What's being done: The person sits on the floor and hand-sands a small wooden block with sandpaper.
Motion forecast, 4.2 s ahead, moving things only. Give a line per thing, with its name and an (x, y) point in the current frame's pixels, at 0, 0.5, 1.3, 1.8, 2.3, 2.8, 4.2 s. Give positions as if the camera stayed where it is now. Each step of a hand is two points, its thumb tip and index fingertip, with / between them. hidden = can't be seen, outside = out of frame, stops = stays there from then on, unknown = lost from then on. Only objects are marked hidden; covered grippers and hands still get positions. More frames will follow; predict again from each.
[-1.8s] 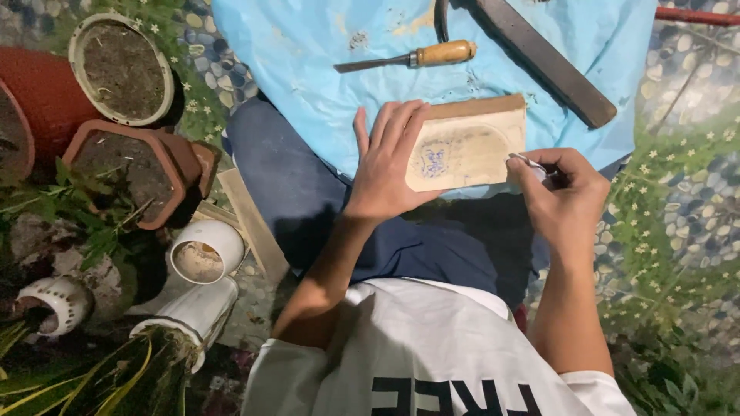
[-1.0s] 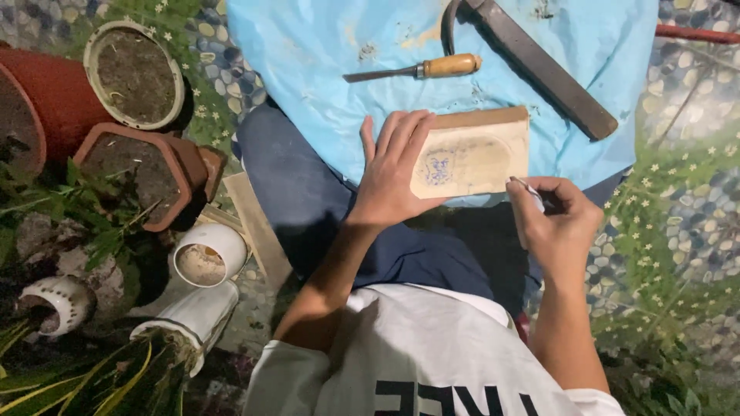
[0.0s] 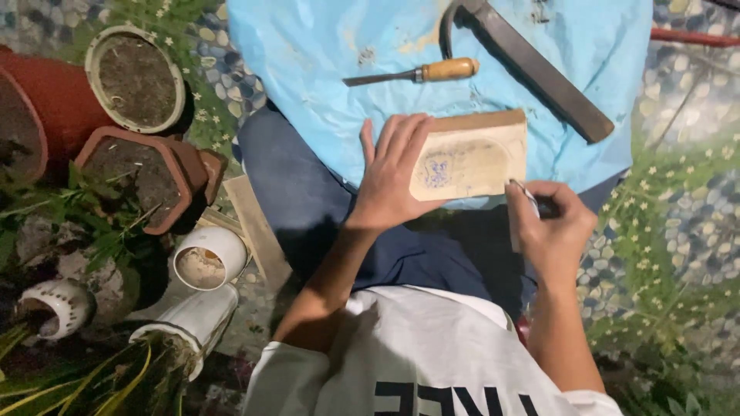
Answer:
right hand: (511, 190)/(523, 194) (511, 185)/(523, 189) (516, 175)/(525, 180) (505, 193)/(517, 198) (513, 178)/(525, 182) (510, 188)/(522, 192) (508, 189)/(521, 193)

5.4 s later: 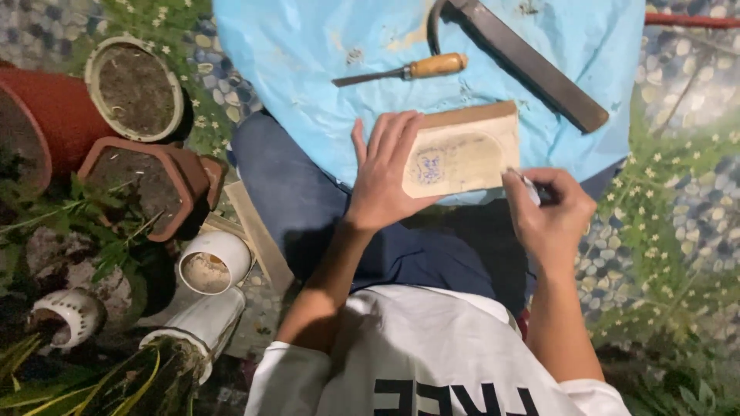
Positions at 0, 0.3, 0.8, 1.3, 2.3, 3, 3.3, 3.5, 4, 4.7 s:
folded piece of sandpaper: (526, 187) (524, 192) (518, 192) (525, 193) (491, 198) (448, 194) (447, 199) (450, 199) (442, 203) (497, 176)
left hand: (448, 186)/(424, 115) (447, 185)/(424, 115) (449, 179)/(421, 113) (448, 183)/(422, 114) (447, 181)/(422, 114) (426, 178)/(418, 110) (427, 180)/(420, 109) (428, 181)/(422, 110) (422, 182)/(417, 110) (441, 184)/(404, 112)
right hand: (510, 176)/(524, 180) (507, 182)/(519, 188) (505, 182)/(516, 187) (510, 181)/(521, 187) (477, 185)/(487, 192) (436, 183)/(443, 189) (434, 186)/(443, 195) (437, 187)/(447, 197) (428, 190)/(437, 200) (478, 171)/(489, 168)

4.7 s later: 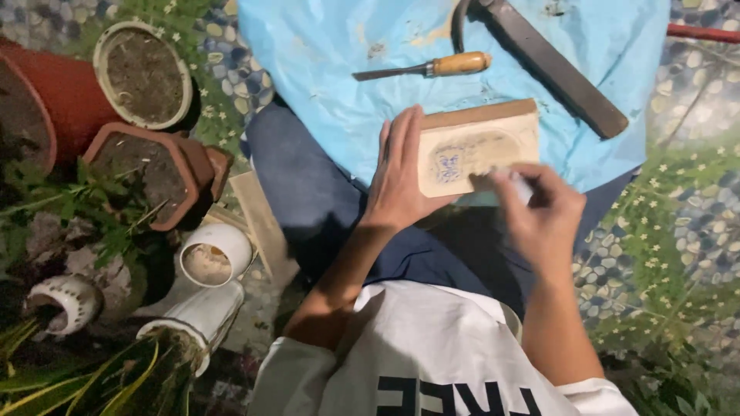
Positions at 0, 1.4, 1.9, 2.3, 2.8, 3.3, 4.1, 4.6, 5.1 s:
folded piece of sandpaper: (517, 183) (469, 124) (483, 119) (498, 114) (541, 117) (545, 145) (538, 178) (541, 173) (539, 180)
left hand: (456, 188)/(425, 112) (452, 190)/(409, 122) stops
right hand: (497, 176)/(509, 174) (475, 126)/(466, 118) (487, 122)/(482, 111) (500, 117)/(502, 104) (538, 123)/(548, 114) (537, 146)/(548, 139) (528, 164)/(540, 168) (531, 164)/(542, 166) (528, 168)/(539, 173)

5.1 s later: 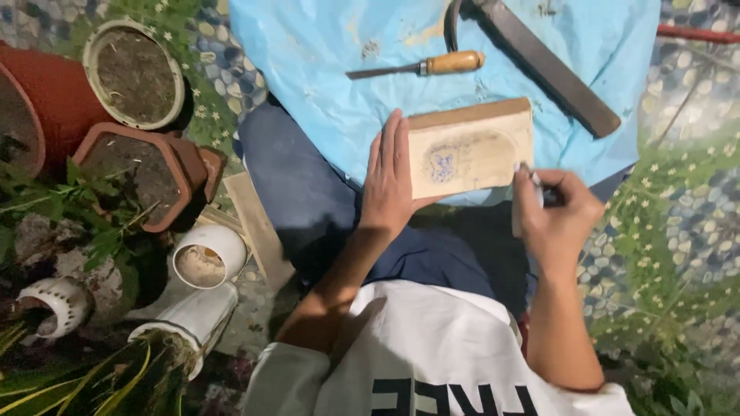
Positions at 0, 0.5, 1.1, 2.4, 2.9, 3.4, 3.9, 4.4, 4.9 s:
folded piece of sandpaper: (533, 186) (539, 183) (538, 186) (544, 171) (552, 149) (544, 150) (521, 120) (424, 120) (420, 147)
left hand: (445, 191)/(405, 123) (447, 194)/(404, 125) (444, 190)/(402, 122) (447, 187)/(407, 115) (447, 190)/(404, 120) (444, 186)/(405, 114) (451, 185)/(396, 112) (451, 180)/(392, 114) (441, 171)/(394, 116)
right hand: (523, 174)/(533, 179) (530, 173)/(540, 176) (526, 175)/(534, 181) (536, 164)/(544, 165) (542, 142)/(549, 143) (532, 146)/(543, 141) (518, 129)/(527, 113) (427, 124)/(427, 114) (426, 144)/(419, 136)

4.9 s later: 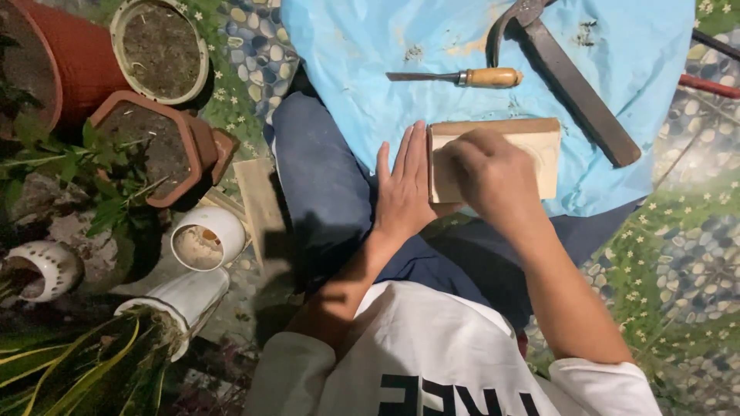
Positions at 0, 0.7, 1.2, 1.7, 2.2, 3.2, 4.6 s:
folded piece of sandpaper: (452, 163) (442, 195) (450, 207) stops
left hand: (463, 189)/(429, 130) (419, 168)/(433, 133) (432, 174)/(431, 135) (435, 174)/(433, 136) (425, 171)/(434, 134) (434, 174)/(435, 139) (438, 175)/(451, 120)
right hand: (456, 161)/(451, 153) (449, 205)/(445, 193) (462, 213)/(451, 205) (463, 210)/(445, 204) (468, 210)/(449, 195) (469, 227)/(443, 190) (471, 222)/(446, 185)

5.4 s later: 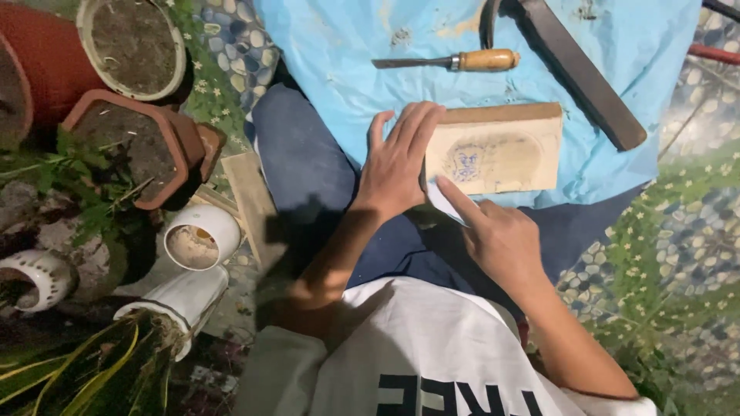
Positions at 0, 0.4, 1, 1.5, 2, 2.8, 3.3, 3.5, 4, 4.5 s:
folded piece of sandpaper: (443, 201) (449, 206) (441, 200) (460, 208) (460, 209) (439, 201) (452, 211) (438, 200) (459, 209) (464, 209)
left hand: (437, 171)/(443, 108) (436, 176)/(446, 108) (438, 172)/(443, 108) (434, 189)/(444, 108) (432, 189)/(444, 107) (435, 167)/(440, 105) (428, 177)/(446, 106) (436, 172)/(440, 106) (432, 191)/(445, 106) (430, 194)/(446, 107)
right hand: (475, 218)/(440, 182) (481, 224)/(448, 187) (470, 220)/(440, 181) (497, 222)/(457, 188) (493, 220)/(458, 186) (467, 216)/(438, 178) (478, 229)/(451, 187) (465, 214)/(437, 177) (491, 220)/(454, 188) (500, 221)/(461, 188)

